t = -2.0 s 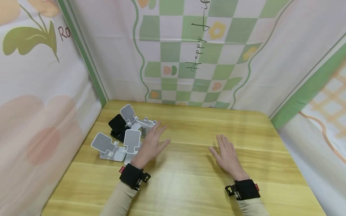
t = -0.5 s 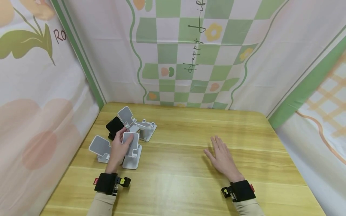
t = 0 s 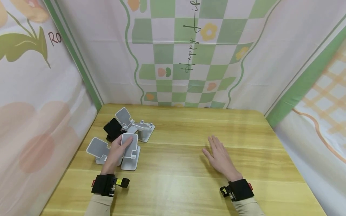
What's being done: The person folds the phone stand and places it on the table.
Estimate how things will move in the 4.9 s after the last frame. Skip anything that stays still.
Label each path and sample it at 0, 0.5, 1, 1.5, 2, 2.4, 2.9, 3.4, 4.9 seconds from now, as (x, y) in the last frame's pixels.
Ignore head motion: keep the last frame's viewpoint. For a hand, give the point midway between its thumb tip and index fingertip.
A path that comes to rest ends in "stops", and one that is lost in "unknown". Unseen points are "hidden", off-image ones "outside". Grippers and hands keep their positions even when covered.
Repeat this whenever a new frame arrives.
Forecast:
white folding phone stand with gray pad: (130, 151) (140, 150) (157, 149) (172, 148) (176, 149) (178, 150) (179, 151) stops
left hand: (136, 136) (145, 137) (163, 138) (178, 137) (184, 139) (186, 139) (187, 139) (187, 138) (189, 144)
right hand: (212, 144) (210, 143) (209, 138) (197, 137) (189, 142) (186, 146) (188, 149) stops

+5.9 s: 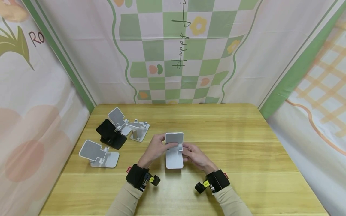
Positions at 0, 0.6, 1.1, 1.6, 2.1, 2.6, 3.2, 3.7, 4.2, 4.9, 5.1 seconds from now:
right hand: (183, 148) (183, 148) (182, 148) (182, 148) (183, 148) (185, 147) (185, 146) (185, 146) (186, 145) (188, 144) (189, 144)

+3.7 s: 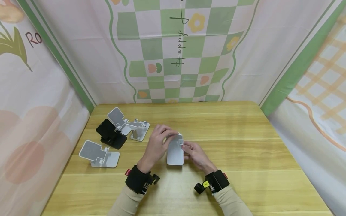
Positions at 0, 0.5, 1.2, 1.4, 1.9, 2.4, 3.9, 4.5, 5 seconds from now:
left hand: (182, 136) (183, 139) (185, 144) (185, 146) (187, 148) (187, 150) (176, 137) (179, 140) (180, 139)
right hand: (185, 145) (186, 144) (188, 143) (189, 143) (190, 142) stops

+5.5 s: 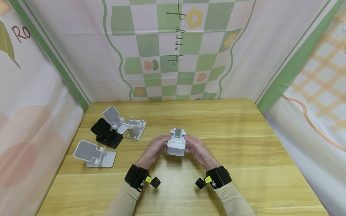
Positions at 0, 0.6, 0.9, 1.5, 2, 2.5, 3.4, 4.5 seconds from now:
white folding phone stand with gray pad: (176, 142) (177, 142) (178, 143) (178, 143) (178, 143) (179, 144) (190, 144) (192, 143)
right hand: (188, 137) (188, 138) (189, 139) (189, 140) (189, 140) (189, 140) (201, 138) (203, 138)

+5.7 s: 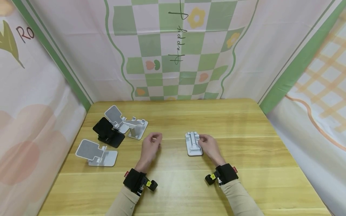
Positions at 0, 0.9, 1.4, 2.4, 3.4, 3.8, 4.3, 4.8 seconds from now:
white folding phone stand with gray pad: (136, 128) (136, 128) (136, 126) (147, 122) (156, 134) (162, 141) (167, 142) (167, 142)
left hand: (166, 135) (135, 123) (138, 123) (143, 117) (152, 120) (164, 126) (170, 127) (172, 126)
right hand: (206, 139) (209, 134) (208, 133) (201, 132) (183, 138) (178, 141) (177, 145) (177, 145)

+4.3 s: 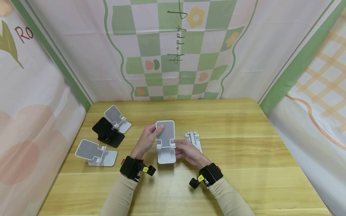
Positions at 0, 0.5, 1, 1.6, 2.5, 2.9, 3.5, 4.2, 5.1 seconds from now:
left hand: (170, 127) (171, 126) (173, 128) (175, 131) (175, 131) (175, 131) (175, 131) (175, 131) (178, 129)

